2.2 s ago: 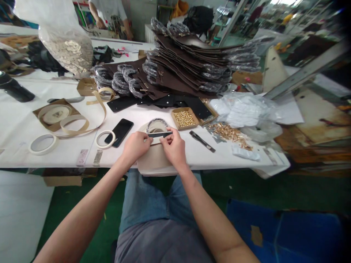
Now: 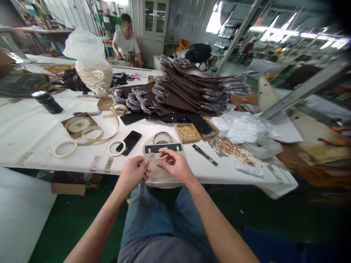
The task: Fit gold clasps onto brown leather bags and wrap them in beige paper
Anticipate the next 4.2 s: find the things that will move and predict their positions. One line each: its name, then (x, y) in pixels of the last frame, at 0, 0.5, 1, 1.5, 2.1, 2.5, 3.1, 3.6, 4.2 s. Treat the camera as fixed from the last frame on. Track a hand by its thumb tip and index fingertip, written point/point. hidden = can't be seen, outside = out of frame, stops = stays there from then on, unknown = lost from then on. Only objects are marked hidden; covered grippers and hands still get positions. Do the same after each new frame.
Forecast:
long beige tape strip: (149, 161) (147, 167) (148, 164) (147, 155) (146, 158) (145, 157) (145, 157) (144, 160) (144, 171)
left hand: (151, 160)/(148, 169) (152, 168)/(153, 167) (147, 165)/(144, 176) (145, 158)/(140, 171) (145, 161)/(136, 174) (144, 159)/(136, 173) (142, 161)/(142, 172) (143, 164)/(145, 171) (141, 174)/(141, 182)
right hand: (158, 163)/(159, 153) (151, 165)/(150, 155) (152, 161)/(152, 163) (151, 149)/(150, 153) (151, 151)/(151, 154) (150, 149)/(151, 150) (148, 153)/(147, 153) (149, 155)/(148, 153) (163, 153)/(160, 148)

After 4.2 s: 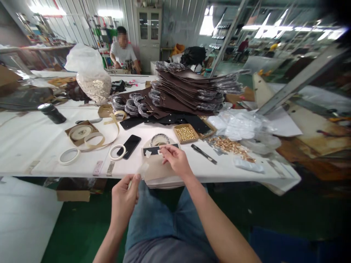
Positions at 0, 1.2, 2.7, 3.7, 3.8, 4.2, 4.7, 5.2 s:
brown leather bag panel with beige lining: (161, 167) (161, 167) (161, 167) (164, 165) (164, 162) (171, 167) (171, 165) (171, 164)
long beige tape strip: (143, 170) (179, 155) (176, 153) (116, 167) (103, 166) (86, 159) (95, 154) (109, 148)
left hand: (139, 173)/(141, 181) (176, 158)/(177, 168) (178, 156)/(175, 166) (119, 169)/(121, 173) (112, 170)/(114, 173) (91, 161)/(92, 164) (99, 151)/(102, 155) (112, 145)/(113, 152)
right hand: (160, 152)/(157, 148) (180, 151)/(178, 151) (176, 151)/(174, 144) (175, 147)/(177, 146) (177, 148)/(178, 150) (189, 163)/(185, 160) unknown

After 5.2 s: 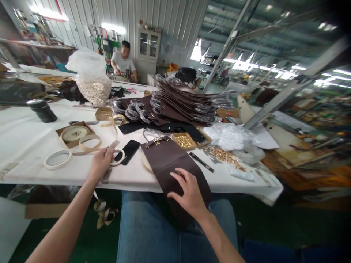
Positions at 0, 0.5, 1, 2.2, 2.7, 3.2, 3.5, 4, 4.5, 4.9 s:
brown leather bag panel with beige lining: (174, 169) (173, 165) (168, 166) (169, 161) stops
long beige tape strip: (111, 150) (91, 147) (93, 150) hidden hidden (84, 152) stops
small white tape roll: (117, 157) (117, 157) (117, 157) (117, 157) (117, 157) (117, 157) (117, 153) (121, 153) (138, 161) (140, 163)
left hand: (113, 148)/(112, 156) (99, 146)/(103, 151) (100, 148)/(102, 148) unknown
right hand: (169, 186)/(171, 170) (164, 188)/(176, 174) (170, 184)/(172, 169) (167, 183)/(165, 173) (170, 183)/(166, 174) (167, 181)/(163, 174) (153, 182)/(151, 179) (150, 171)/(147, 164) (151, 162)/(149, 163) (151, 162)/(150, 164)

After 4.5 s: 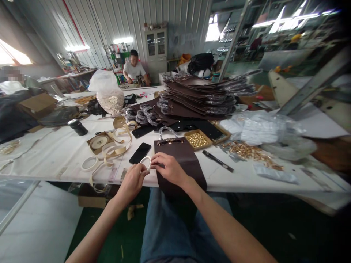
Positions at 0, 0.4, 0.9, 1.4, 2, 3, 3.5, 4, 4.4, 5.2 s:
small white tape roll: (145, 164) (148, 166) (147, 168) (144, 168) (115, 165) (132, 156) stops
left hand: (147, 171)/(146, 173) (150, 168)/(153, 165) (148, 169)/(150, 171) (145, 168)/(146, 171) (126, 161)/(127, 161) (160, 152)/(166, 150) (167, 150)/(167, 137) (168, 150)/(171, 140) stops
right hand: (153, 166)/(150, 167) (155, 165)/(153, 167) (152, 166)/(150, 167) (150, 167)/(147, 168) (160, 162)/(158, 163) (179, 145)/(175, 136) (179, 147)/(174, 142) stops

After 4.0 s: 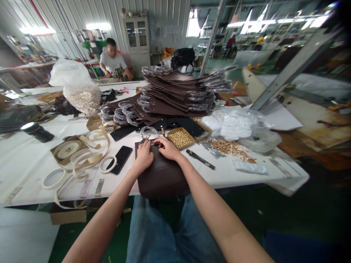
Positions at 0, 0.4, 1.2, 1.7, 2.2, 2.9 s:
right hand: (162, 150)/(154, 144) (161, 150)/(154, 143) (160, 149)/(155, 143) (157, 147)/(152, 138) (152, 143)/(151, 142) (152, 142)/(150, 141)

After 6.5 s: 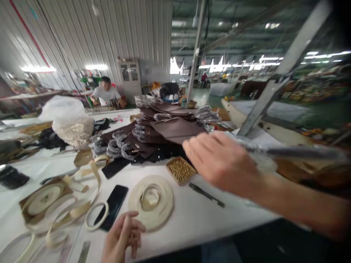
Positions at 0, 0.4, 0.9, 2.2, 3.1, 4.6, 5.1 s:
brown leather bag panel with handles: (189, 134) (181, 219) (186, 219) (165, 233) (169, 238) hidden (169, 255)
small gold clasp: hidden hidden hidden hidden hidden (238, 184) (206, 248)
right hand: (187, 155)/(178, 150) outside outside/(239, 252) (171, 213)/(177, 186) (181, 197)/(179, 192) (236, 187)/(236, 186) (208, 253)/(208, 242)

